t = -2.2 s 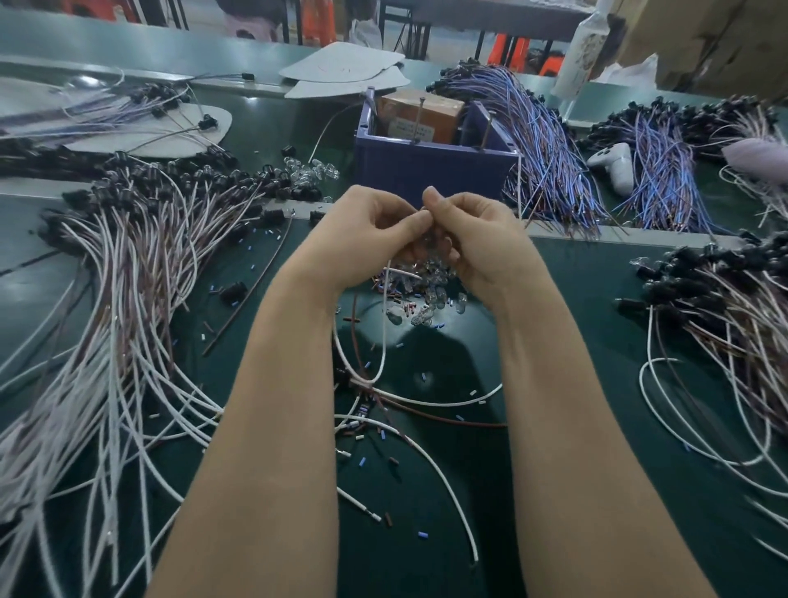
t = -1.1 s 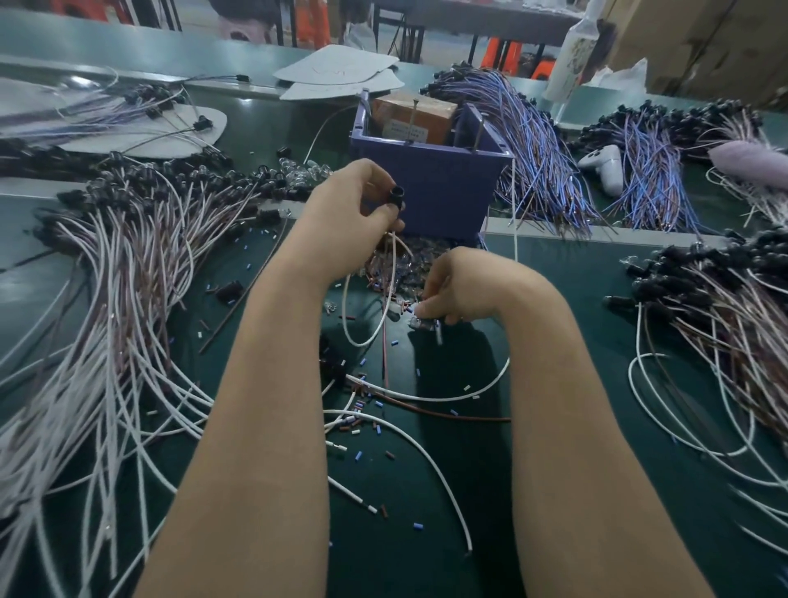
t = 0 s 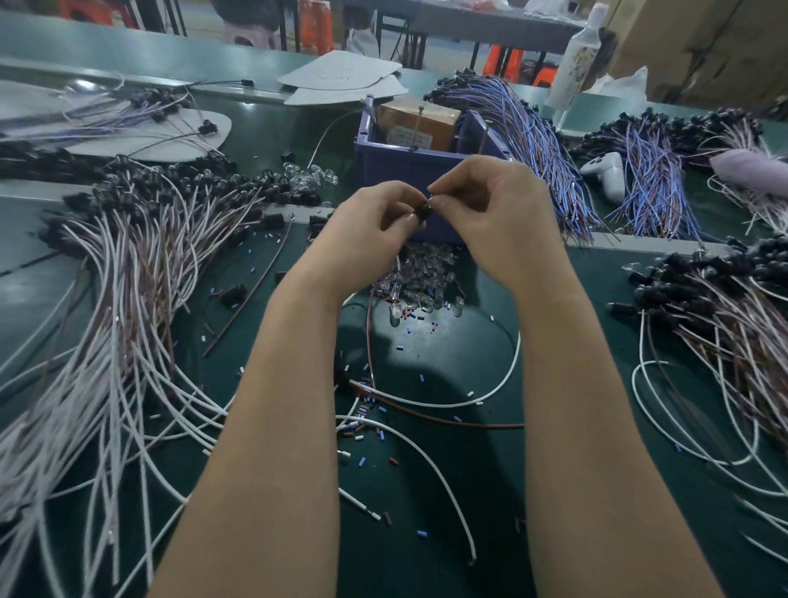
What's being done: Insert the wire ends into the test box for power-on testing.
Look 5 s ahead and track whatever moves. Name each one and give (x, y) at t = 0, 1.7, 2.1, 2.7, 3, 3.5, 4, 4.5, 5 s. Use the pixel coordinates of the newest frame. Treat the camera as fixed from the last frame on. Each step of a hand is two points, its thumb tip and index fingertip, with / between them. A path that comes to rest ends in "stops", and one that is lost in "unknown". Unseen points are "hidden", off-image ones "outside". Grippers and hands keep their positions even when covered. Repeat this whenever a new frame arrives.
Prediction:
white and brown wire with black bulb socket: (372, 302) (397, 212) (401, 227) (408, 248) (411, 258) (431, 298) (436, 318) (433, 375) (435, 372)
left hand: (414, 219)/(435, 212) (331, 129)/(336, 117) unknown
right hand: (433, 198)/(428, 190) (411, 234)/(401, 243) unknown

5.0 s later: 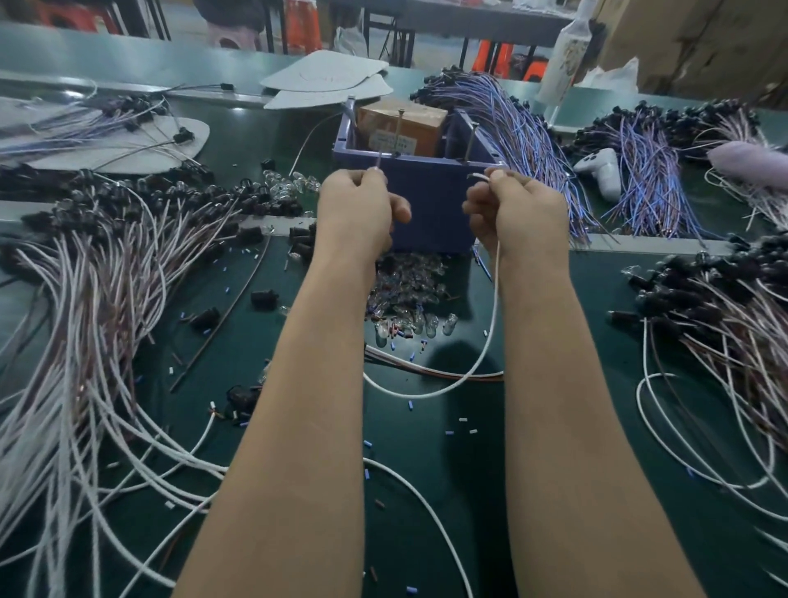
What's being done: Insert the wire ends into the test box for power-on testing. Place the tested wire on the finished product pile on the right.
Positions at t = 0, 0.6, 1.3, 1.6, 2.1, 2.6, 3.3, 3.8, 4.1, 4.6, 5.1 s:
white and brown wire with black bulb socket: (425, 395) (429, 391) (430, 398) (434, 403) (429, 401) (424, 368) (424, 370) (421, 367) (400, 353) (492, 323) outside
left hand: (370, 178)/(380, 183) (384, 188)/(394, 190) (408, 190)/(419, 195) (446, 210)/(453, 226) (352, 167)/(358, 179) (382, 182)/(388, 168) (388, 188)/(394, 172) (383, 188)/(392, 172) (355, 197)/(373, 218) (358, 255)/(347, 294) outside
right hand: (492, 178)/(487, 173) (477, 176)/(476, 165) (476, 185)/(466, 171) (478, 164)/(457, 182) (471, 223)/(447, 212) (490, 182)/(487, 168) (476, 185)/(466, 175) (475, 187)/(464, 174) (445, 137)/(436, 129) (375, 260)/(384, 257) outside

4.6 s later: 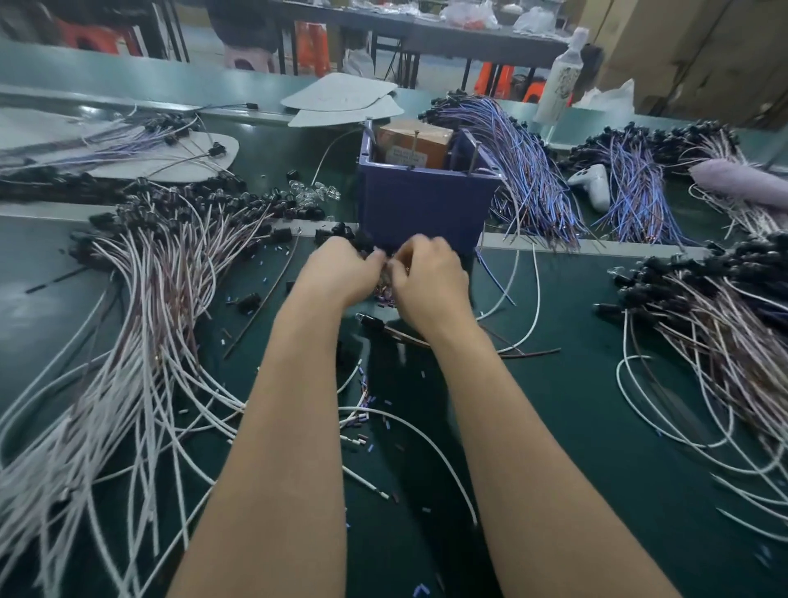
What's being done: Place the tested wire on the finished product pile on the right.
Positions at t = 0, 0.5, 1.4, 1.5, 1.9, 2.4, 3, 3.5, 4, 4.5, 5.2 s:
white and brown wire with black bulb socket: (492, 308) (743, 58) hidden hidden hidden hidden hidden hidden hidden hidden hidden
white and brown wire with black bulb socket: (502, 351) (502, 351) (502, 351) (502, 351) (419, 305) (474, 172) (479, 258) (428, 286) (437, 278) (427, 292) (425, 295)
left hand: (379, 251)/(370, 283) (609, 1)/(637, 11) (670, 230)/(687, 222) (589, 195)/(609, 186) (431, 202)/(429, 214) (428, 195)/(442, 211) (434, 185)/(448, 215) (410, 147)/(433, 168) (395, 211)/(411, 233) (441, 236)/(436, 260) (435, 195)/(449, 206)
right hand: (393, 255)/(400, 253) outside/(773, 122) (652, 300)/(645, 293) (533, 314)/(543, 318) (416, 307)/(426, 314) (517, 171)/(501, 233) (450, 228)/(442, 247) (400, 302)/(401, 323) (460, 199)/(441, 209) (456, 206)/(441, 222) (434, 218)/(424, 233)

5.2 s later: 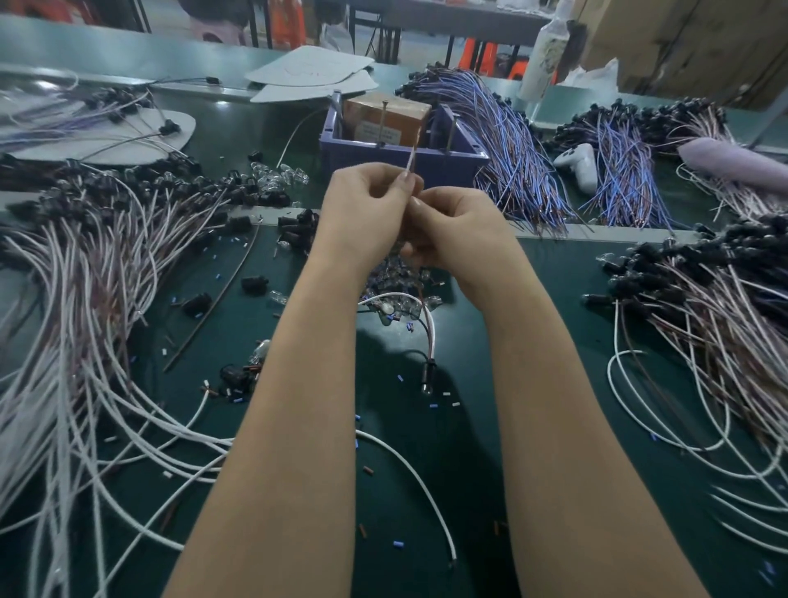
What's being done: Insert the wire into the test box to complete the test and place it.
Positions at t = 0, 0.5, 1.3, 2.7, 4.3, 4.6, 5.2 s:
white and brown wire with black bulb socket: (388, 296) (386, 304) (368, 307) (402, 280) outside (772, 372) hidden
left hand: (405, 175)/(422, 187) (435, 192)/(445, 207) (392, 189)/(411, 202) (378, 168)/(388, 176) outside (747, 341)/(726, 360) (351, 146)/(366, 137)
right hand: (405, 202)/(393, 219) (450, 176)/(445, 179) (391, 233)/(377, 244) (430, 196)/(431, 169) outside outside (367, 274)/(381, 279)

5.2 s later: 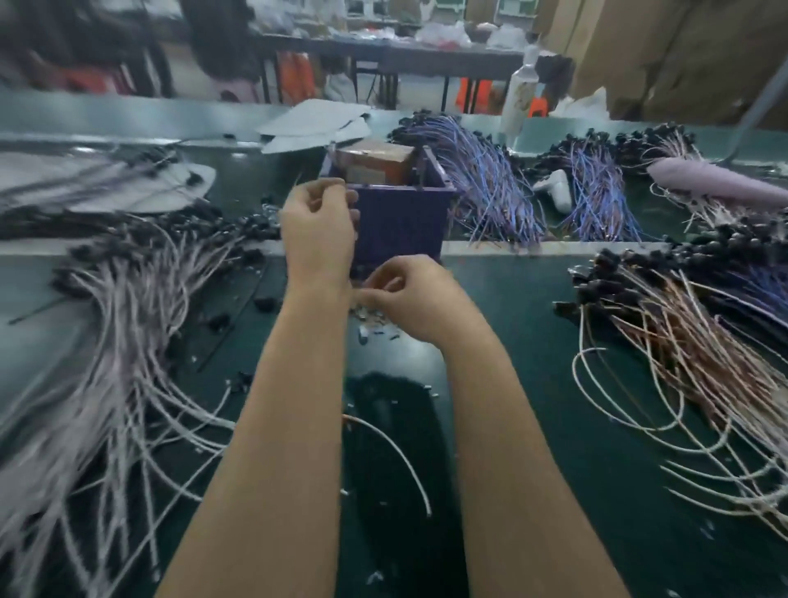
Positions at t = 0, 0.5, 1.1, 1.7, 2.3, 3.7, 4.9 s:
white and brown wire with black bulb socket: hidden hidden hidden (251, 242) (429, 231) (448, 203) (468, 215)
left hand: (335, 190)/(345, 183) (39, 256)/(38, 245) (49, 254)/(50, 245) (234, 190)/(253, 195) (379, 244)/(382, 257) (376, 232)/(390, 264) (389, 261)/(389, 268)
right hand: (352, 288)/(365, 293) (145, 304)/(182, 296) (158, 297)/(178, 306) (241, 246)/(240, 259) (463, 210)/(441, 226) (435, 204)/(430, 206) (435, 221)/(431, 225)

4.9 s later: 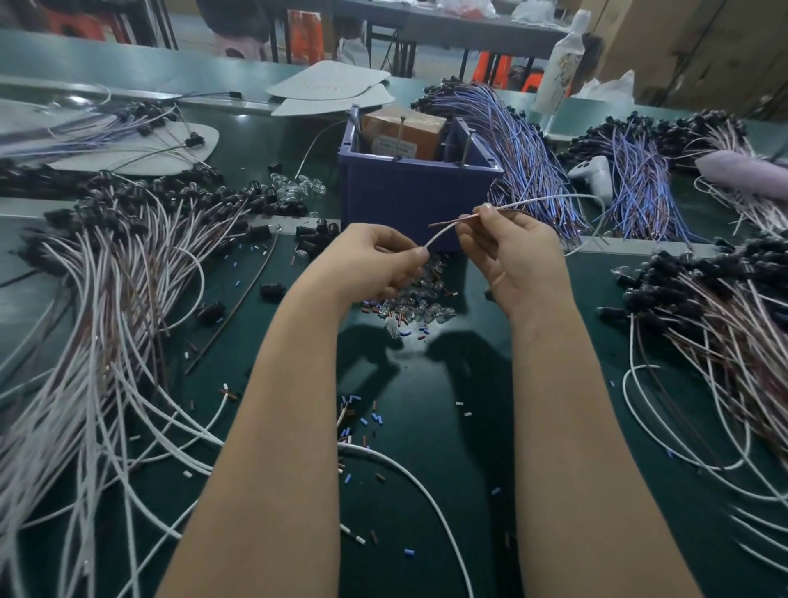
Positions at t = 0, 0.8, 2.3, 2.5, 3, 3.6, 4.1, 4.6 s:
white and brown wire with black bulb socket: (523, 202) (462, 176) (461, 184) (452, 193) (458, 281) stops
left hand: (424, 251)/(423, 258) (421, 247)/(427, 256) (359, 177)/(378, 181) (366, 164)/(388, 178) (380, 184)/(383, 182) (387, 180)/(399, 182) (396, 173)/(408, 178) (397, 176)/(411, 180)
right hand: (479, 206)/(477, 211) (433, 225)/(426, 220) (416, 206)/(411, 231) (450, 187)/(445, 168) (479, 207)/(468, 214) (486, 217)/(473, 230) (497, 209)/(486, 226) (488, 203)/(479, 217)

